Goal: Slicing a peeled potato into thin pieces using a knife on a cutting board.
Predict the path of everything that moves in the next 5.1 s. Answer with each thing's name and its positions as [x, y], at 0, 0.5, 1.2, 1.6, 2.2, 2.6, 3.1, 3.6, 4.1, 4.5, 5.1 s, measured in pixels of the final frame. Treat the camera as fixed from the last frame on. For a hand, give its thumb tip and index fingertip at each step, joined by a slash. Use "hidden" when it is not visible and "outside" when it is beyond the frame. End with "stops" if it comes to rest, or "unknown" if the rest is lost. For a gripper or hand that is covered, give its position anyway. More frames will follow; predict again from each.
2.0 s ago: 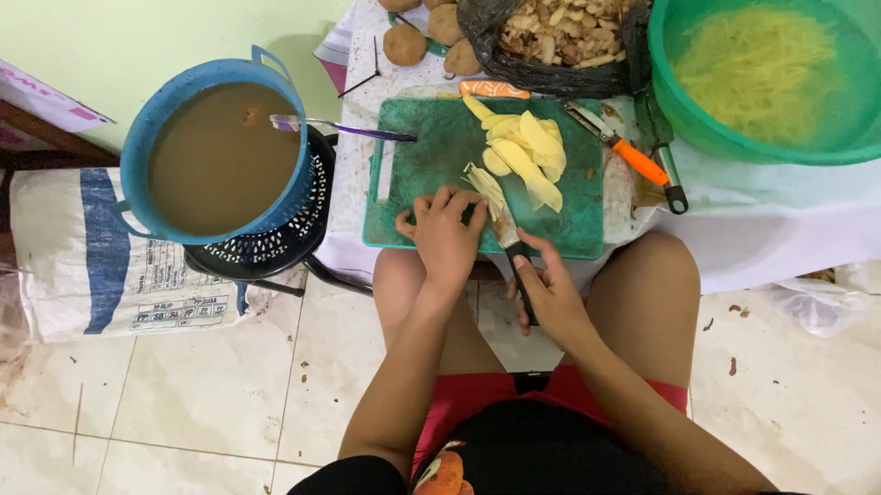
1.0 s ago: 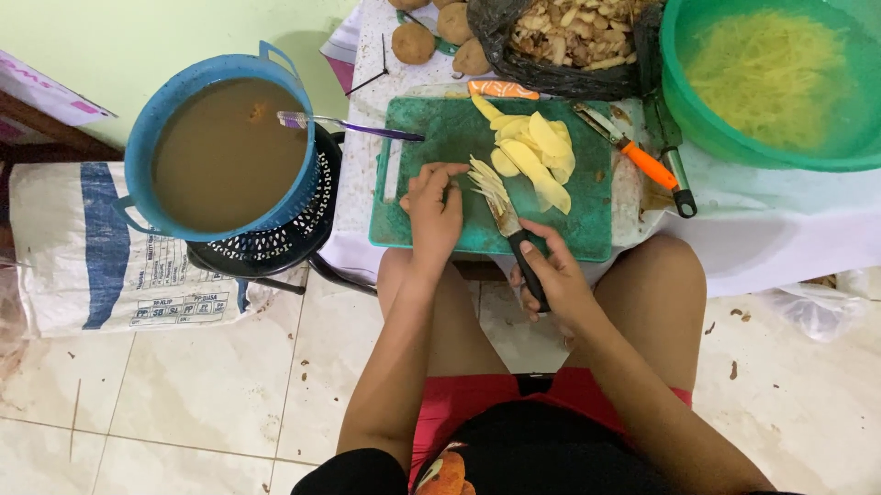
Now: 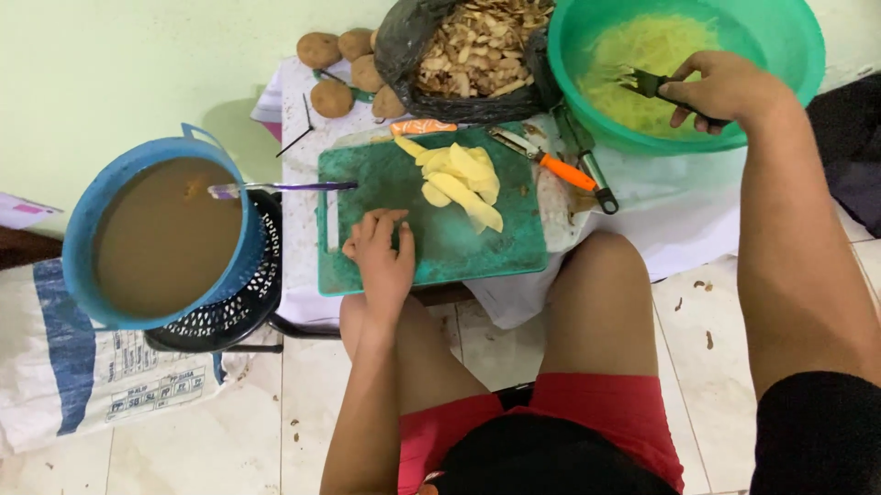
black-handled kitchen knife: [658, 87] [732, 75] [667, 111] [696, 125] [716, 36] [724, 19] [622, 83] [545, 168] [477, 261] [462, 264] [436, 251]
thin potato slice: hidden hidden hidden hidden hidden hidden hidden [474, 221] [423, 245] stops
left hand: [408, 233]/[408, 214] [411, 233]/[412, 218] [411, 231]/[412, 220] [410, 231]/[413, 219] [410, 230]/[411, 219] [409, 232]/[411, 221] [442, 228]/[442, 208] [477, 221]/[474, 214] [415, 247]/[414, 254] [424, 257]/[423, 250] [421, 258]/[417, 254]
right hand: [669, 90]/[676, 90] [736, 96]/[751, 76] [682, 124]/[684, 112] [726, 131]/[723, 122] [731, 61]/[745, 31] [731, 45]/[746, 24] [632, 113]/[643, 86] [561, 190]/[566, 175] [494, 282]/[488, 256] [480, 289]/[465, 256] [463, 285]/[444, 253]

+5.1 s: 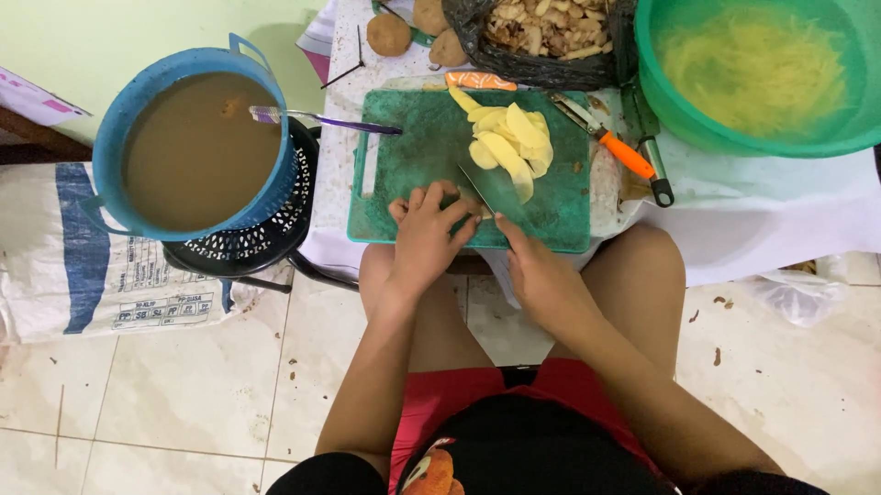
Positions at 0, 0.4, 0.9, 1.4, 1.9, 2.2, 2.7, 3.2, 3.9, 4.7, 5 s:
black-handled kitchen knife: [493, 213] [512, 229] [496, 215] [511, 230] [499, 219] [523, 250] [507, 236] [521, 248] [489, 214] [503, 233] [498, 230]
right hand: [516, 254]/[500, 216] [536, 268]/[521, 231] [518, 248]/[504, 216] [531, 262]/[519, 229] [519, 256]/[508, 224] [545, 283]/[534, 252] [525, 269]/[517, 236] [543, 283]/[534, 253] [507, 249]/[495, 213] [524, 270]/[513, 236] [518, 267]/[505, 231]

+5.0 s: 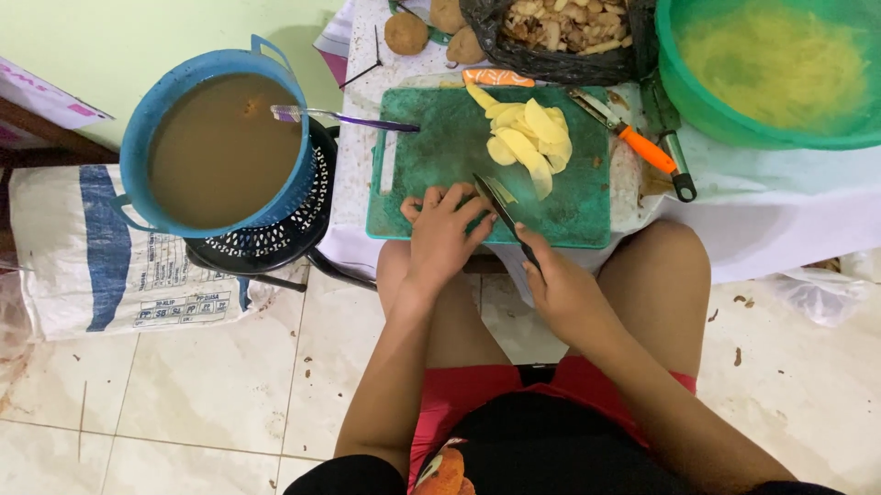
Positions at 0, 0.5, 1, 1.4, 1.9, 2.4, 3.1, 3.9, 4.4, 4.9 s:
black-handled kitchen knife: [513, 228] [520, 238] [515, 232] [515, 232] [517, 230] [517, 230] [526, 234] [519, 223] [542, 227] [569, 234]
right hand: [534, 266]/[521, 229] [540, 278]/[529, 240] [533, 270]/[522, 233] [536, 271]/[522, 232] [544, 267]/[528, 231] [545, 273]/[528, 238] [549, 273]/[536, 238] [543, 247]/[523, 218] [565, 256]/[549, 225] [584, 250]/[572, 226]

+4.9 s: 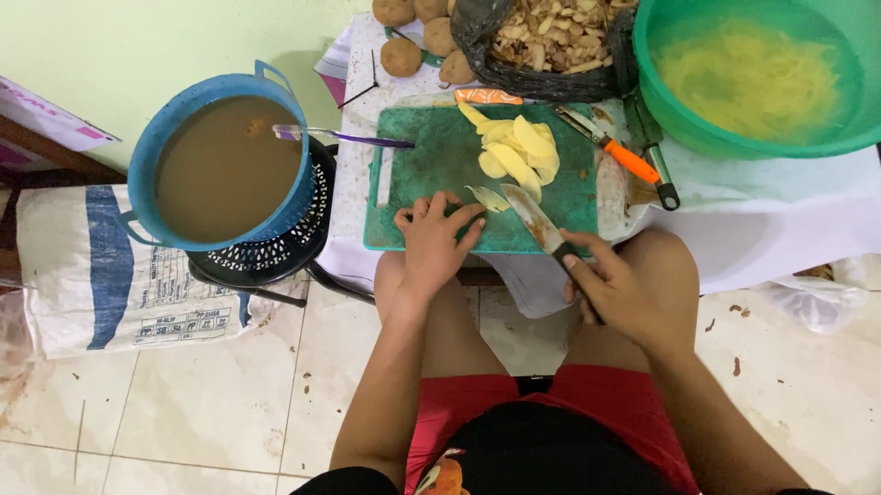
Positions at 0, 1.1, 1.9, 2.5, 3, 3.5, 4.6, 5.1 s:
black-handled kitchen knife: [557, 243] [525, 253] [539, 241] [630, 198] [754, 108] [860, 85] [553, 227] [513, 246]
thin potato slice: [489, 198] [487, 194] [494, 184] [586, 123] [706, 68] hidden hidden hidden
thin potato slice: [529, 182] [529, 182] [529, 182] [529, 182] [529, 182] [529, 182] [469, 210] [471, 220]
left hand: [482, 218]/[484, 207] [479, 226]/[479, 210] [473, 212]/[475, 209] [472, 229]/[470, 217] [471, 227]/[469, 220] [475, 227]/[474, 220] stops
right hand: [572, 258]/[560, 236] [539, 261]/[529, 240] [551, 254]/[541, 231] [651, 223]/[644, 192] [771, 125]/[776, 103] [848, 108]/[875, 73] [562, 258]/[554, 233] [530, 275]/[520, 240]

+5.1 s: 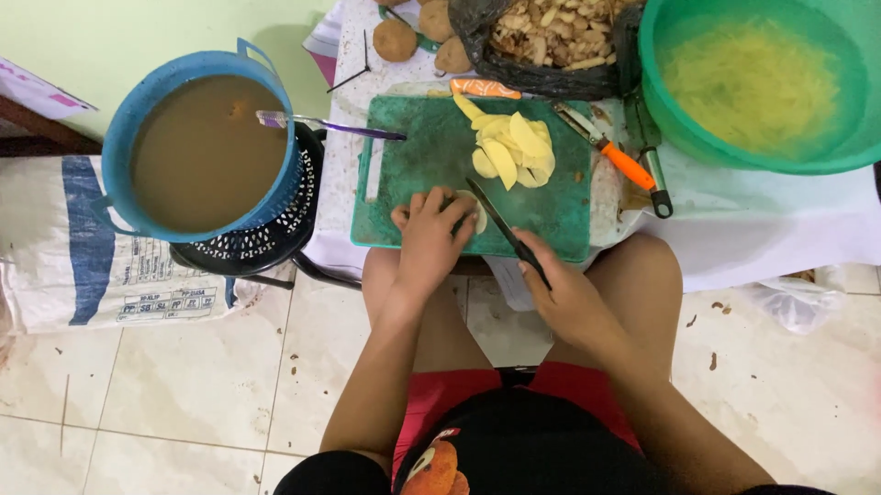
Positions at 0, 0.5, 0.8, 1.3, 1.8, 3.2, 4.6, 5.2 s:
black-handled kitchen knife: [511, 237] [509, 233] [509, 235] [488, 210] [517, 246] [500, 229] [517, 250] [491, 220]
right hand: [527, 266]/[518, 230] [525, 262]/[514, 227] [525, 268]/[513, 226] [510, 252]/[497, 216] [534, 281]/[522, 246] [518, 268]/[505, 231] [535, 285]/[523, 246] [506, 254]/[494, 219]

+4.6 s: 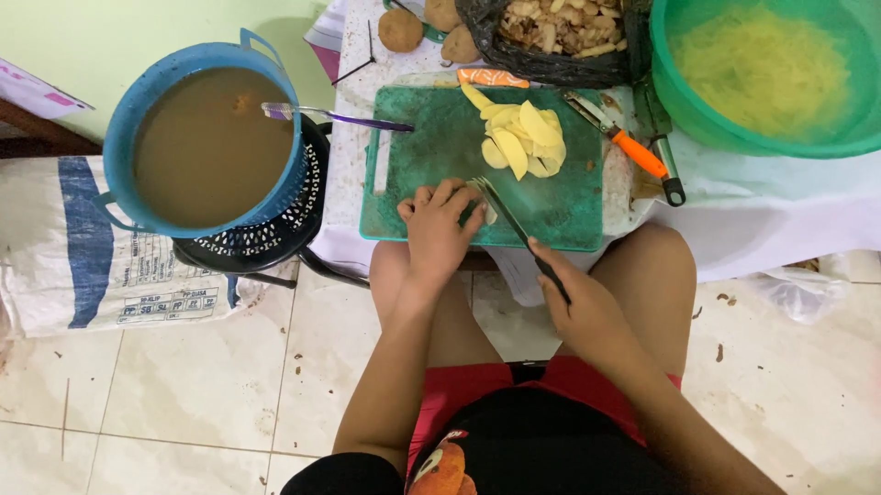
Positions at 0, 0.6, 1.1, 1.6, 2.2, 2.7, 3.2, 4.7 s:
black-handled kitchen knife: [527, 242] [500, 212] [527, 244] [502, 220] [521, 244] [505, 224] [530, 263] [508, 207]
right hand: [546, 277]/[533, 238] [516, 246]/[503, 211] [548, 279]/[532, 241] [515, 254]/[505, 218] [539, 276]/[524, 237] [522, 257]/[509, 223] [555, 306]/[542, 271] [521, 239]/[512, 202]

